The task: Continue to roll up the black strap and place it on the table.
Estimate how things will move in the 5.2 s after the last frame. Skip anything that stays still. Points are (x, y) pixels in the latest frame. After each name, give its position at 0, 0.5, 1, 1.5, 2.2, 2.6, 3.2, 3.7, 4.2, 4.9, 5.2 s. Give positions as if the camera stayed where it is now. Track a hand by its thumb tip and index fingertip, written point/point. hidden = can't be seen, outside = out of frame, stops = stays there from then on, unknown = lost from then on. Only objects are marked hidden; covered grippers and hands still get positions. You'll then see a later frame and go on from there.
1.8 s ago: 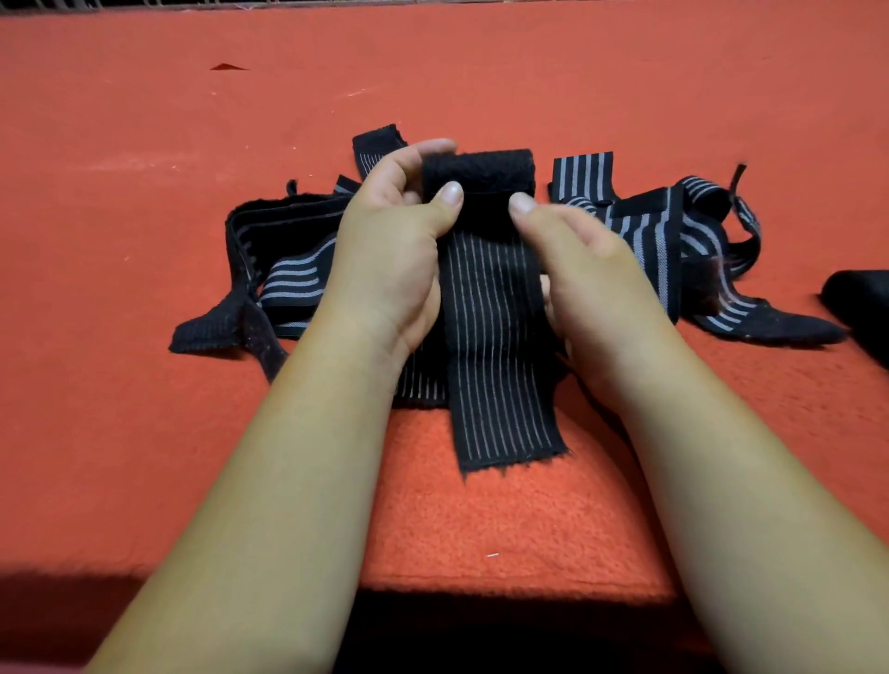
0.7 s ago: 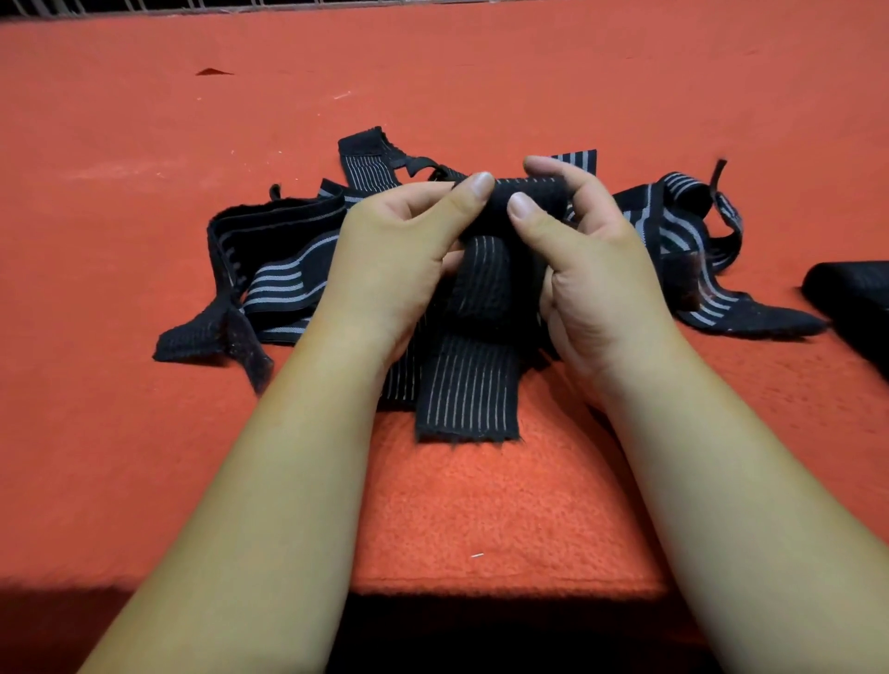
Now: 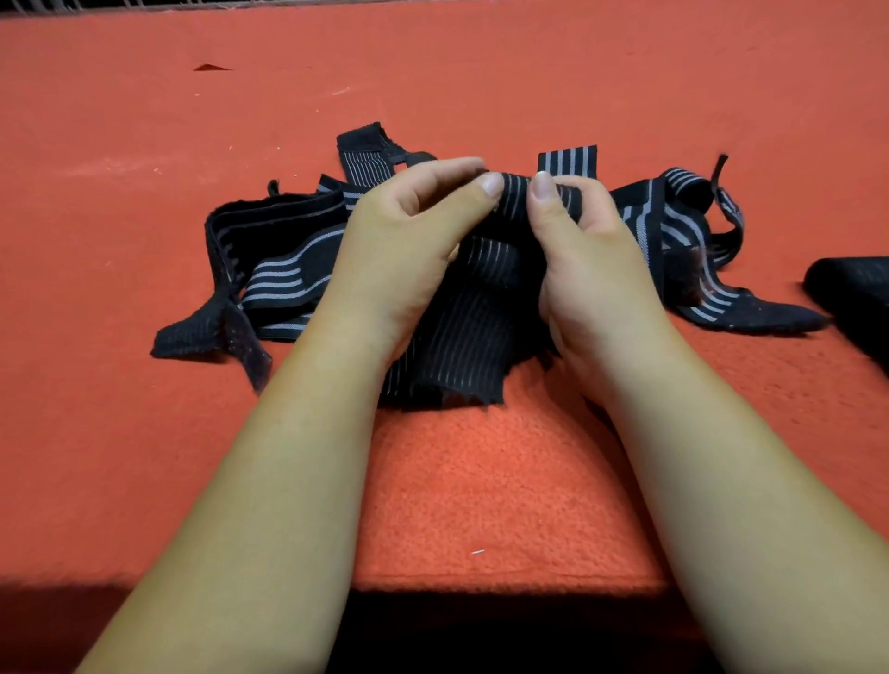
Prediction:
black strap with thin white stripes: (492, 264) (493, 252) (497, 239) (516, 225) (580, 230) (755, 269) (864, 199) (835, 244) stops
black strap with thin white stripes: (396, 385) (396, 385) (396, 385) (396, 385) (396, 385) (396, 385) (396, 385) (396, 385) (396, 385) (396, 385) (405, 365)
left hand: (492, 197)/(490, 177) (480, 235)/(486, 190) (482, 204)/(489, 191) (496, 179)/(497, 205) (555, 231)/(551, 209) (750, 306)/(748, 260) (849, 223)/(848, 189) (833, 260)/(826, 256) (786, 265)/(809, 255) (437, 326)/(416, 297) (416, 369)/(390, 362)
right hand: (532, 173)/(521, 193) (535, 169)/(503, 205) (526, 182)/(509, 199) (542, 190)/(525, 186) (611, 256)/(599, 194) (813, 295)/(810, 229) outside (882, 248)/(845, 247) outside (587, 329)/(556, 344) (439, 366)/(446, 338)

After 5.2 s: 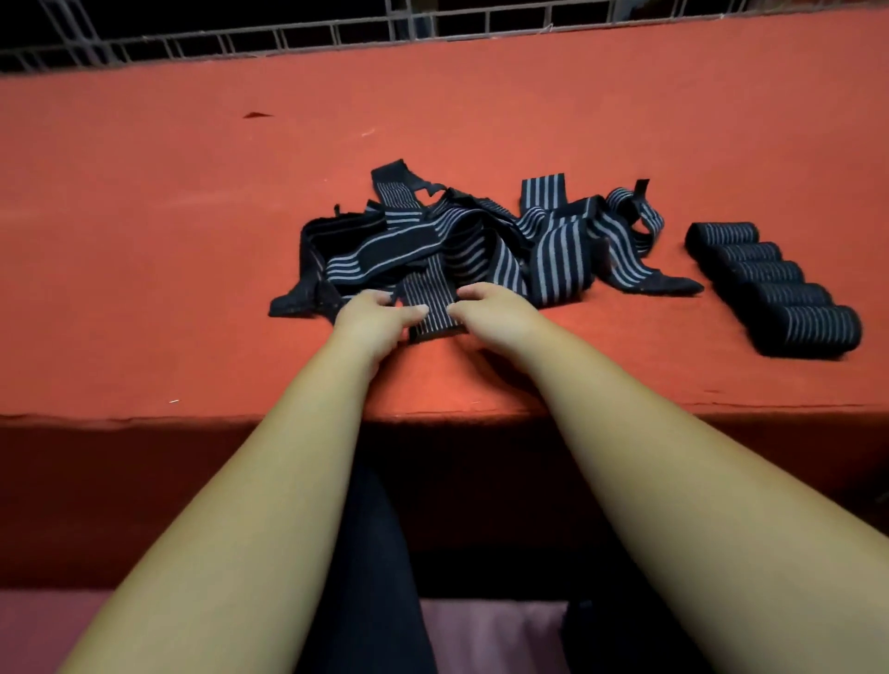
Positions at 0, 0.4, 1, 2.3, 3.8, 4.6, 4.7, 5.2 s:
black strap with thin white stripes: (431, 299) (440, 313) (456, 332) (473, 340) (416, 340) (408, 282) (411, 256) (436, 103)
black pinstriped strap with velcro end: (292, 300) (292, 300) (292, 300) (292, 300) (293, 285) (257, 184) (269, 172) (349, 151)
left hand: (435, 312)/(418, 315) (407, 275)/(411, 309) (440, 305)/(444, 305) (446, 294)/(444, 275) (282, 282)/(292, 299) (216, 67)/(232, 103) (233, 25)/(254, 65) outside
right hand: (449, 311)/(453, 299) (452, 310)/(443, 315) (478, 345)/(471, 340) (478, 315)/(455, 307) (368, 315)/(372, 321) (361, 162)/(362, 185) (370, 118)/(367, 147) outside

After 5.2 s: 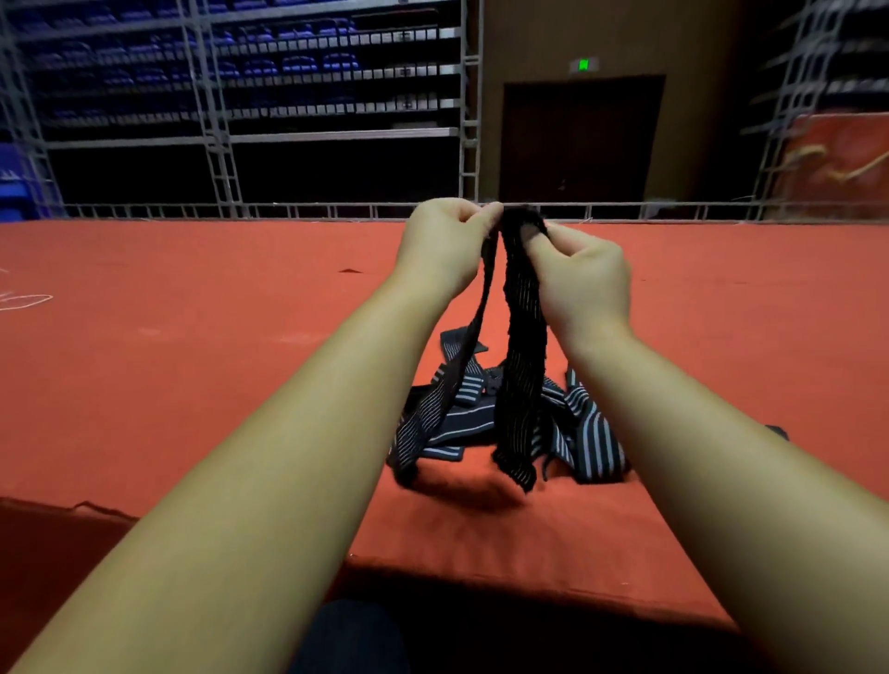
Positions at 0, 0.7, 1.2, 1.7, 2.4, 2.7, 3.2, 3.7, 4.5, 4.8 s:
black strap with thin white stripes: (522, 347) (552, 309) (582, 383) (571, 366) (566, 466) (548, 447) stops
black pinstriped strap with velcro end: (456, 361) (504, 325) (520, 361) (512, 411) hidden hidden hidden hidden hidden hidden
left hand: (493, 202)/(486, 242) (567, 173)/(580, 192) (568, 187)/(574, 208) (427, 448)/(462, 450) (501, 317)/(523, 327) (516, 328)/(530, 310) (496, 323)/(523, 305) (512, 315)/(538, 293) (519, 298)/(548, 294) (513, 291)/(538, 296)
right hand: (525, 218)/(511, 230) (578, 206)/(578, 186) (584, 234)/(571, 225) (556, 301)/(545, 301) (545, 331)/(532, 335) (564, 322)/(559, 303) (564, 313)/(550, 310) (562, 307)/(554, 314) (568, 308)/(583, 307) (567, 318)/(592, 318)

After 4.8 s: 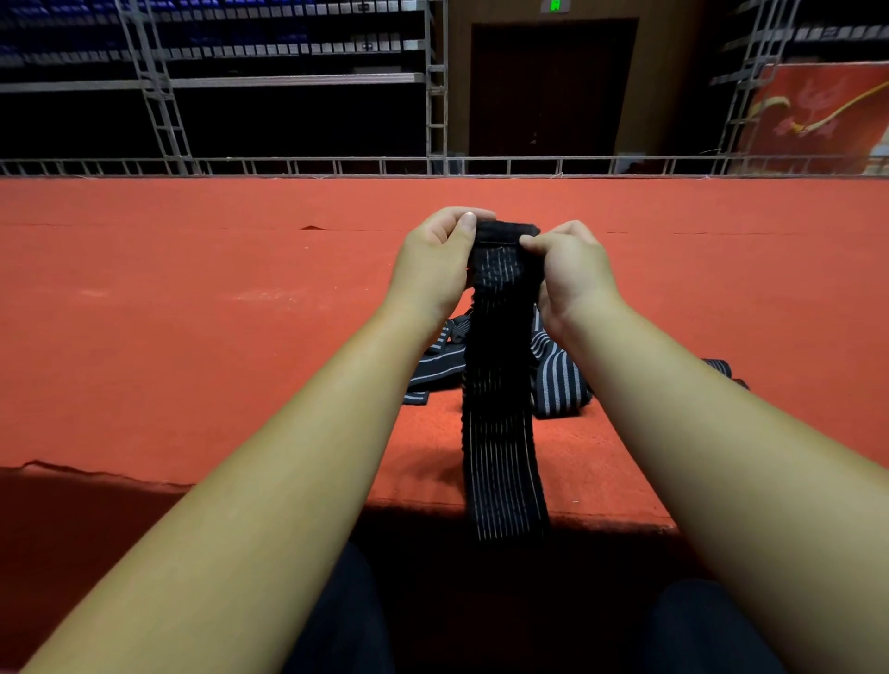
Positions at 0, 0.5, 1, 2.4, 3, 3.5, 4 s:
black strap with thin white stripes: (500, 375) (508, 372) (507, 337) (488, 437) (483, 427) (485, 435) (485, 436)
left hand: (466, 224)/(491, 229) (475, 232)/(486, 224) (489, 185)/(494, 188) (461, 306)/(464, 306) (466, 344)/(474, 331) (470, 354)/(478, 345) (467, 351)/(469, 340)
right hand: (521, 251)/(544, 249) (524, 235)/(523, 222) (535, 176)/(532, 176) (486, 400)/(480, 403) (496, 325)/(484, 332) (496, 345)/(486, 343) (493, 345)/(489, 342)

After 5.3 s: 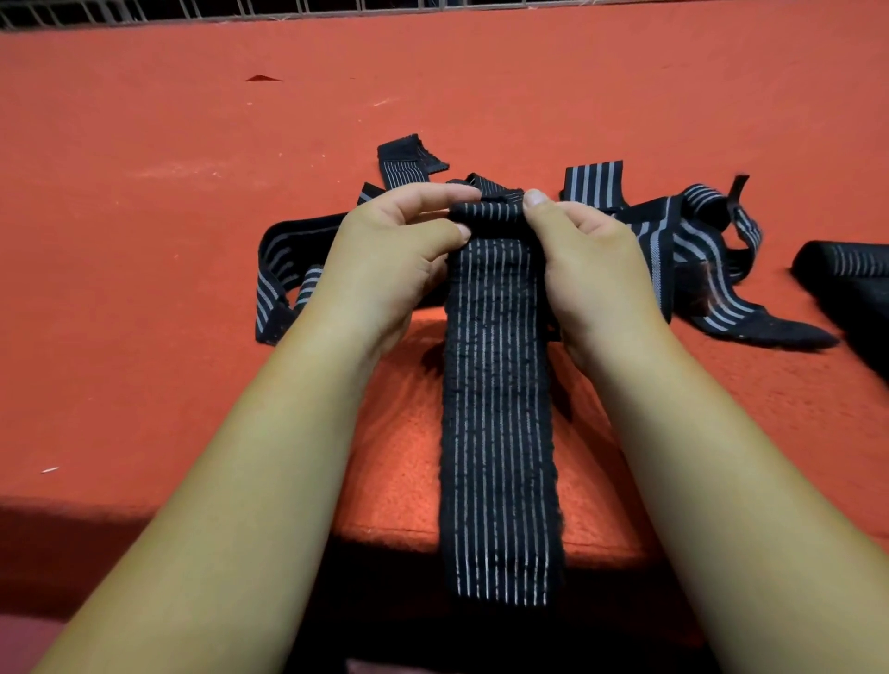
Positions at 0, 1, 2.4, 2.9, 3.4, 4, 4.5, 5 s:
black strap with thin white stripes: (497, 382) (502, 379) (502, 317) (506, 311) (505, 286) (507, 289) (511, 270) (509, 262)
left hand: (461, 243)/(475, 208) (474, 231)/(485, 200) (469, 228)/(482, 187) (498, 173)/(506, 211) (478, 205)/(485, 171) (479, 256)/(507, 202) (489, 232)/(505, 217) (508, 254)/(504, 231)
right hand: (529, 192)/(508, 236) (541, 190)/(523, 234) (553, 180)/(515, 236) (551, 193)/(527, 189) (545, 176)/(517, 204) (553, 159)/(520, 204) (553, 165)/(544, 184) (517, 219)/(544, 188)

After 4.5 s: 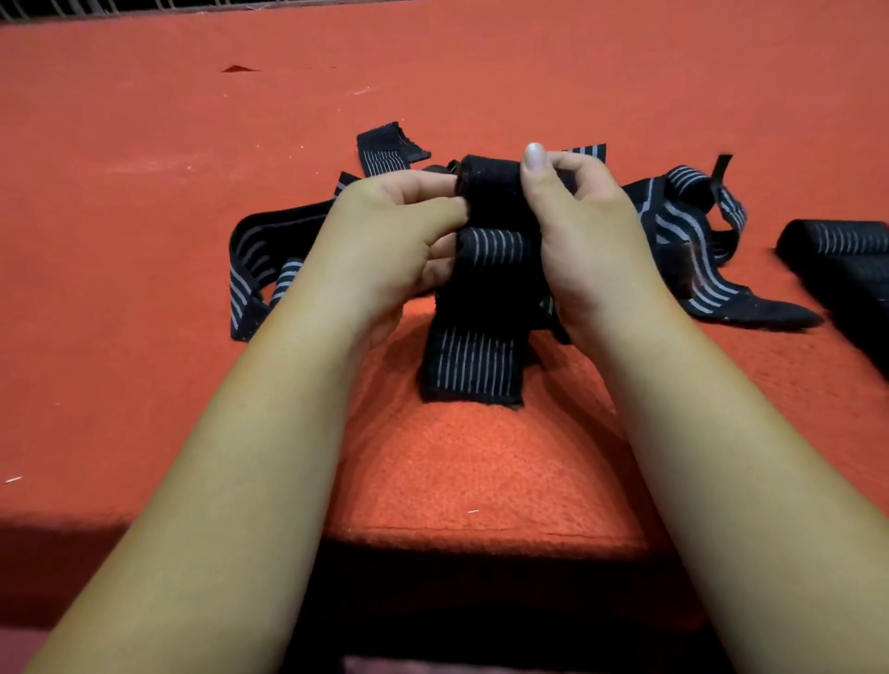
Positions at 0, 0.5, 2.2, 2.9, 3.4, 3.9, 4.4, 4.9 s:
black strap with thin white stripes: (489, 257) (486, 249) (485, 224) (502, 222) (508, 204) (516, 200) (630, 237) (816, 288)
left hand: (465, 218)/(480, 202) (485, 240)/(480, 217) (465, 163)/(479, 169) (469, 244)/(496, 170) (479, 169)/(485, 186) (495, 235)/(489, 171) (620, 237)/(615, 232) (797, 295)/(804, 309)
right hand: (528, 145)/(520, 167) (492, 203)/(520, 171) (519, 163)/(485, 202) (535, 152)/(481, 204) (522, 174)/(511, 161) (556, 161)/(530, 198) (675, 223)/(651, 201) (867, 266)/(836, 239)

